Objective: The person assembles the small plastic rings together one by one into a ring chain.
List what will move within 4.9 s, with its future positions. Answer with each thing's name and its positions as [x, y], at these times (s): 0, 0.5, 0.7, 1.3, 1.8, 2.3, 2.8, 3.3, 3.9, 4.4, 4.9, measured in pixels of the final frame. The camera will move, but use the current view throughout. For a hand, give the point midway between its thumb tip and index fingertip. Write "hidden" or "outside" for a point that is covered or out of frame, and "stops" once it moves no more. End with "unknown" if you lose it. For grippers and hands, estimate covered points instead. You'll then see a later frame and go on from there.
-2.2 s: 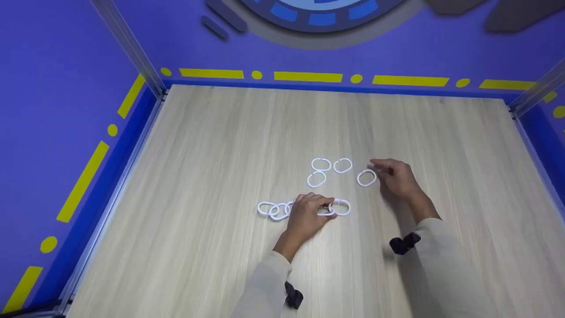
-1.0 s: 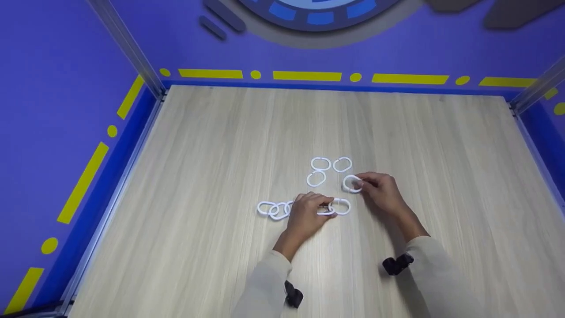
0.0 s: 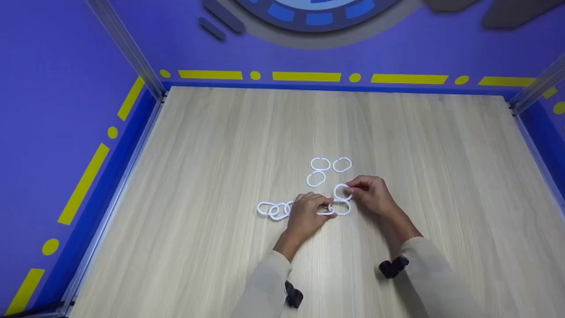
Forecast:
white plastic ring: [343, 193] [343, 193] [342, 195] [350, 202] [355, 205] [349, 207] [345, 210] stops
white plastic ring: [343, 164] [343, 164] [343, 164] [343, 164] [343, 164] [343, 164] [343, 164] [343, 164] [343, 164] [350, 170] [352, 173]
right hand: [348, 192] [349, 193] [347, 195] [356, 202] [359, 202] [354, 204] [351, 208] [352, 207] [354, 170] [358, 177] [354, 177]

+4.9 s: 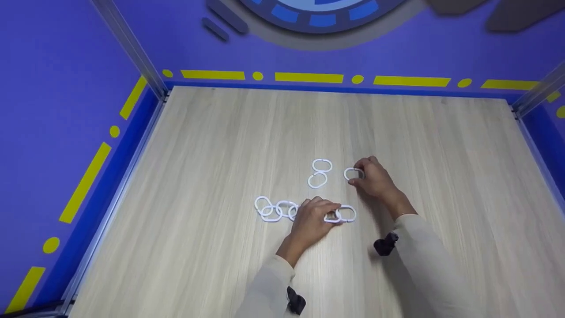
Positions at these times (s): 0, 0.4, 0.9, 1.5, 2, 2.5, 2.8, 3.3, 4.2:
white plastic ring: [354, 175] [356, 176] [359, 191] [357, 221] [355, 222] [353, 223] [354, 224] [354, 221] [354, 207]
right hand: [356, 178] [363, 181] [368, 192] [362, 216] [359, 218] [357, 217] [357, 218] [357, 216] [361, 203]

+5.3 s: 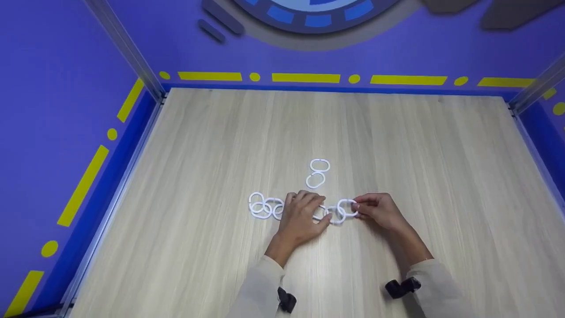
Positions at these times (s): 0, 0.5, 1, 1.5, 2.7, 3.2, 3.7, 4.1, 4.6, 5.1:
white plastic ring: [315, 180] [315, 180] [315, 180] [315, 180] [321, 180] [358, 184] [357, 183] [359, 185] [362, 188] [363, 191]
white plastic ring: [320, 165] [320, 165] [320, 165] [320, 165] [325, 165] [359, 168] stops
left hand: [332, 210] [348, 213] [344, 215] stops
right hand: [357, 207] [356, 208] [354, 210] [354, 212] [337, 184] [370, 184] [360, 184] [360, 187] [364, 190] [366, 193]

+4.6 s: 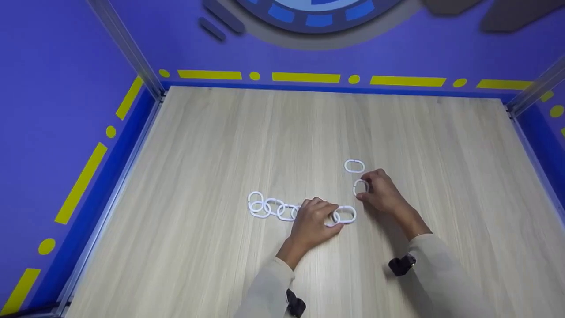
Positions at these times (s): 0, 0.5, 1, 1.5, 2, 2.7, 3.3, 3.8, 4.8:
white plastic ring: [361, 188] [362, 191] [362, 190] [354, 193] [348, 197] [351, 204] [359, 208] [359, 210] [357, 213]
left hand: [343, 218] [343, 218] [344, 219] [344, 218] [344, 218] [344, 218] [343, 217] [342, 214] [356, 218]
right hand: [362, 190] [364, 193] [362, 191] [359, 194] [350, 196] [353, 202] [358, 205] [366, 208] [359, 209]

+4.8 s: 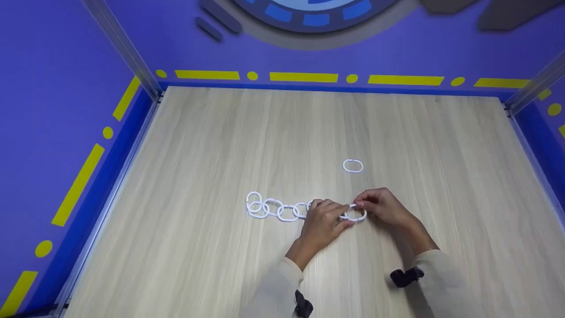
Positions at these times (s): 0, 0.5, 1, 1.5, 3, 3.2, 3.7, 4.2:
white plastic ring: [353, 165] [353, 165] [359, 168] [376, 172] [369, 225] [366, 225] [363, 222] [371, 206]
right hand: [358, 208] [367, 182] [371, 178] [383, 176] [370, 219] [368, 218] [367, 215] [377, 203]

